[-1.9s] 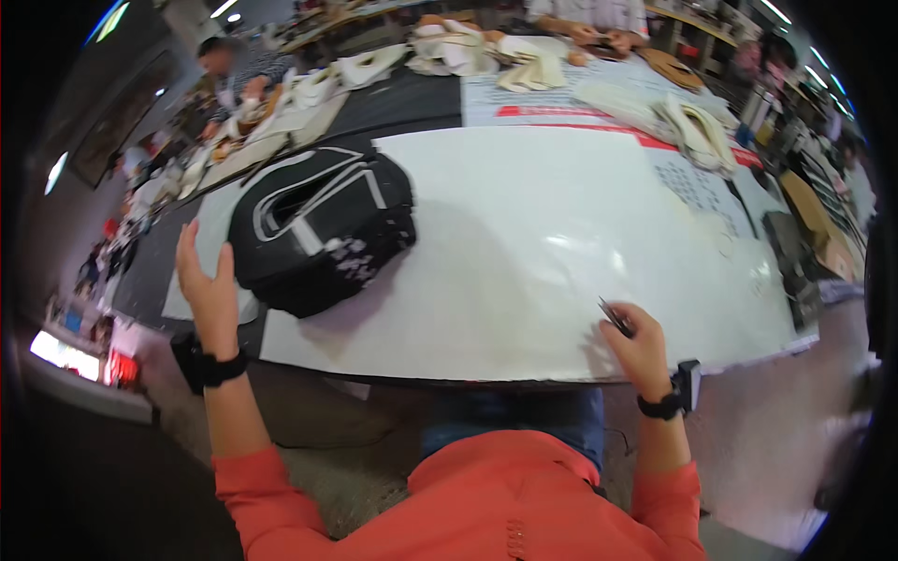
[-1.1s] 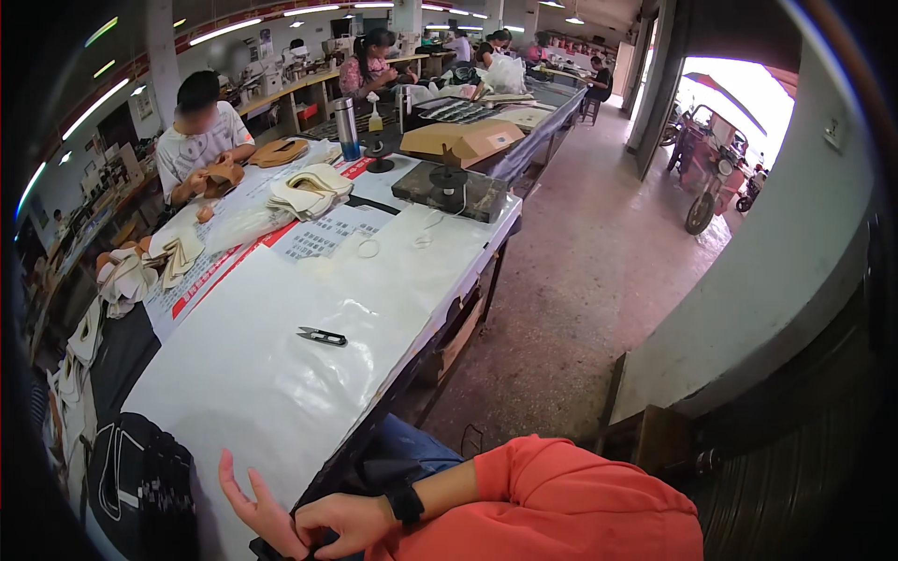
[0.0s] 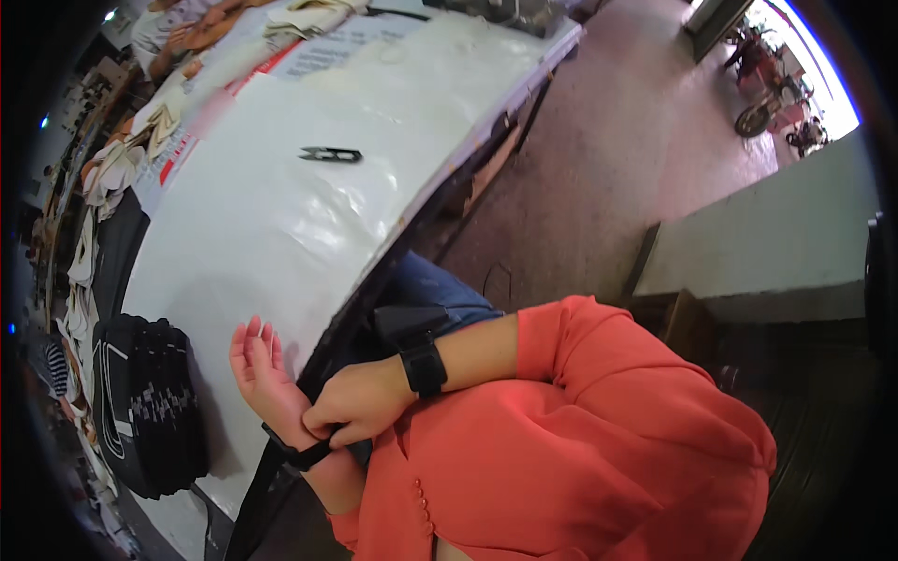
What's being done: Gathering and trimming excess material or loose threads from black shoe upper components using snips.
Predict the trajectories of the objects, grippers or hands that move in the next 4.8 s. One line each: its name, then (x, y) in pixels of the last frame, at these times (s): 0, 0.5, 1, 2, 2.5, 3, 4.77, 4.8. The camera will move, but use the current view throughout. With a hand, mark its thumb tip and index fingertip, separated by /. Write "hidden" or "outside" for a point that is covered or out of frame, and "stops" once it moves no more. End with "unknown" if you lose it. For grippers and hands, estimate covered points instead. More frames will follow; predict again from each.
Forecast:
left hand: (252, 338)/(243, 323) (255, 329)/(245, 316) (292, 314)/(282, 301) (414, 313)/(405, 305) (424, 315)/(395, 307) (355, 378)/(369, 365) outside outside
right hand: (341, 448)/(338, 433) (345, 454)/(332, 430) (356, 439)/(327, 433) (281, 280)/(278, 273) (301, 352)/(288, 348) (339, 304)/(332, 304) (461, 289)/(486, 272) (470, 292)/(495, 277)

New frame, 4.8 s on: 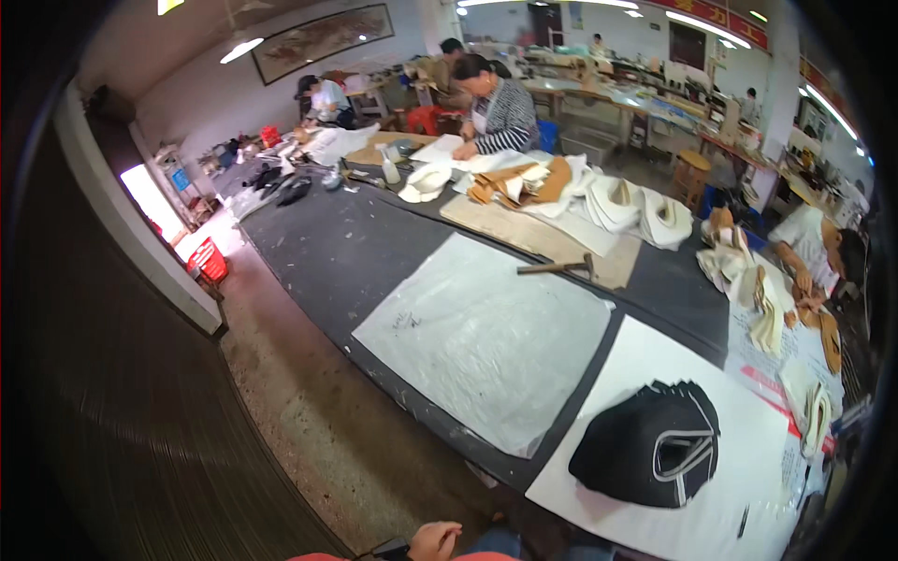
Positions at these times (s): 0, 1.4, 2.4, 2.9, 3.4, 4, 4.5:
tall stack of white-trimmed black shoe uppers: (648, 446) (648, 446) (645, 423) (637, 430) (660, 444) (649, 454) (656, 466)
left hand: (455, 534)/(457, 525) (513, 399)/(526, 394) (583, 369)/(583, 378) (587, 395)/(576, 391) (618, 401)/(610, 403) (622, 401)/(624, 415) (641, 430)/(644, 429)
right hand: outside outside (654, 469)/(652, 464) (655, 466)/(659, 468) (681, 487)/(672, 481) (685, 502)/(676, 491) (683, 518)/(672, 505)

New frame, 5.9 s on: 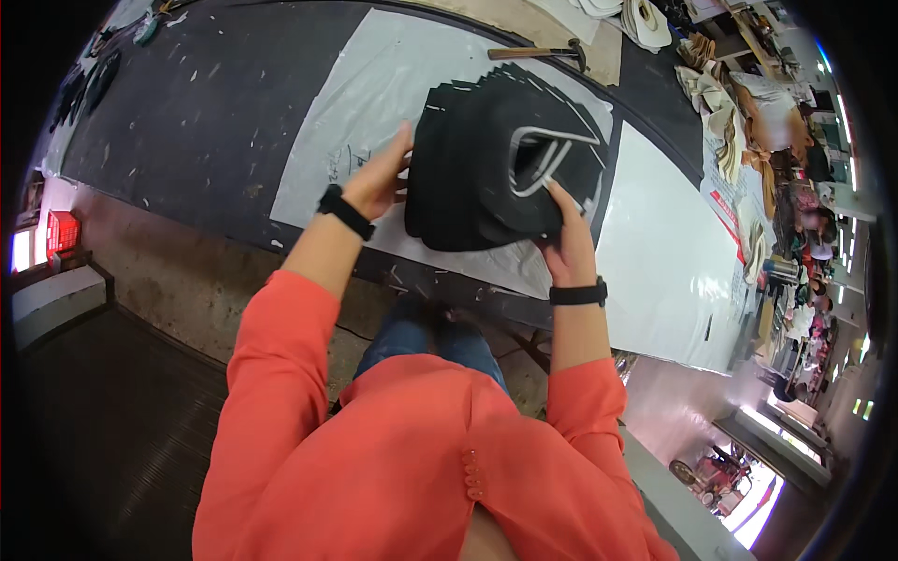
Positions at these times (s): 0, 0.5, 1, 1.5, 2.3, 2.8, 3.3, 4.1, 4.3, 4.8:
tall stack of white-trimmed black shoe uppers: (498, 161) (468, 158) stops
left hand: (412, 127)/(431, 148) (251, 330)/(252, 311) (378, 395)/(387, 380) (204, 432)/(208, 419) (97, 386)/(100, 377) (66, 332)/(68, 326) (41, 278)/(45, 273) (37, 213)/(39, 209) (38, 208)/(41, 204) (41, 197)/(44, 195)
right hand: (559, 192)/(546, 185) (526, 172)/(536, 170) (435, 304)/(436, 294) (131, 414)/(132, 412) unknown

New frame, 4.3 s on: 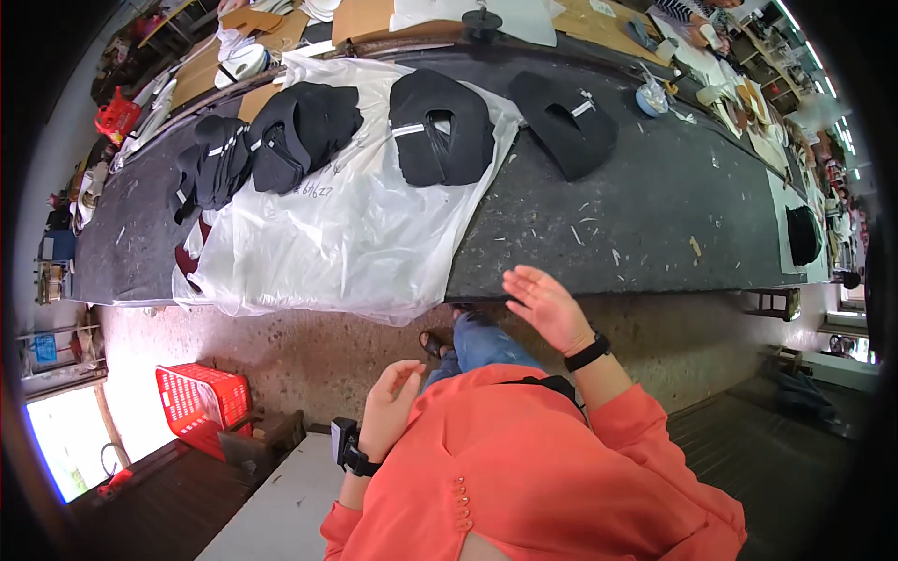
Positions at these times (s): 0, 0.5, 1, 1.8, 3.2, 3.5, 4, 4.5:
thick stack of plain black shoe uppers: (441, 128) (441, 128) (441, 128) (438, 127) (361, 115) (363, 218) (320, 249) (321, 274)
left hand: (412, 377)/(416, 364) (380, 347)/(384, 341) (386, 323)/(390, 321) (357, 306)/(364, 303) (338, 184)/(381, 184) (336, 222)/(371, 205) (301, 237)/(331, 232) (295, 255)/(331, 252)
right hand: (536, 287)/(519, 268) (529, 154)/(516, 145) (510, 139)/(504, 137) (476, 107)/(492, 123) (395, 166)/(394, 127) (386, 243)/(364, 204) (556, 107)/(570, 95) (558, 112)/(575, 91)

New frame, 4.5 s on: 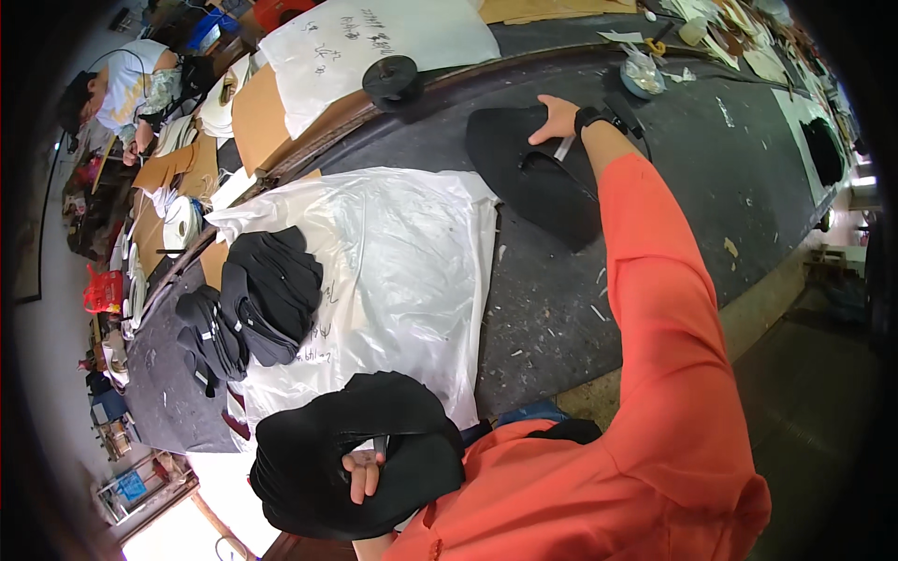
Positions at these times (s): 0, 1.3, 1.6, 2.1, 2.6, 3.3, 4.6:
thick stack of plain black shoe uppers: (358, 454) (366, 442) (371, 459) (420, 497) (619, 464) (777, 368) (850, 264)
thin stack of plain black shoe uppers: (537, 168) (552, 174) (589, 202) (722, 348) (734, 438) (737, 451) (854, 291)
left hand: (330, 471)/(357, 464) (328, 462)/(358, 450) (337, 478)/(365, 465) (393, 513)/(432, 500) (605, 464)/(635, 469) (779, 334)/(782, 353) (848, 251)/(848, 260)
right hand: (530, 140)/(538, 95) (565, 171)/(554, 121) (622, 221)/(623, 148) (749, 381)/(774, 334) (741, 452)/(759, 440) (745, 461)/(752, 461) (857, 302)/(863, 301)

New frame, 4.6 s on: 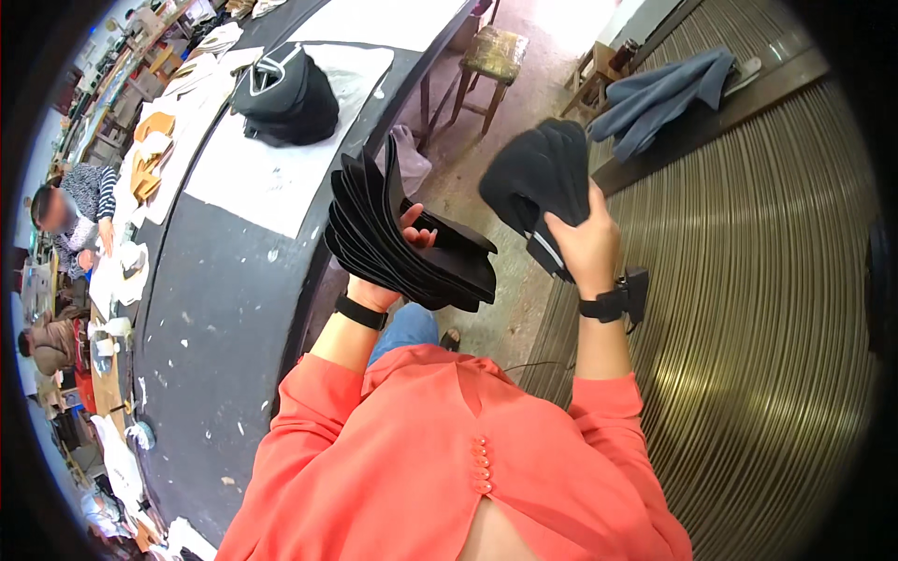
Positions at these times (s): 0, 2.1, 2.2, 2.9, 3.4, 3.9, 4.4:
thick stack of plain black shoe uppers: (400, 236) outside outside outside outside outside outside
thin stack of plain black shoe uppers: (539, 189) outside outside outside outside outside outside
left hand: (376, 217)/(414, 209) outside outside (370, 27)/(374, 26) (385, 6)/(387, 8) (398, 4)/(398, 8) (421, 20)/(419, 17)
right hand: (553, 216)/(582, 179) outside outside outside outside outside outside

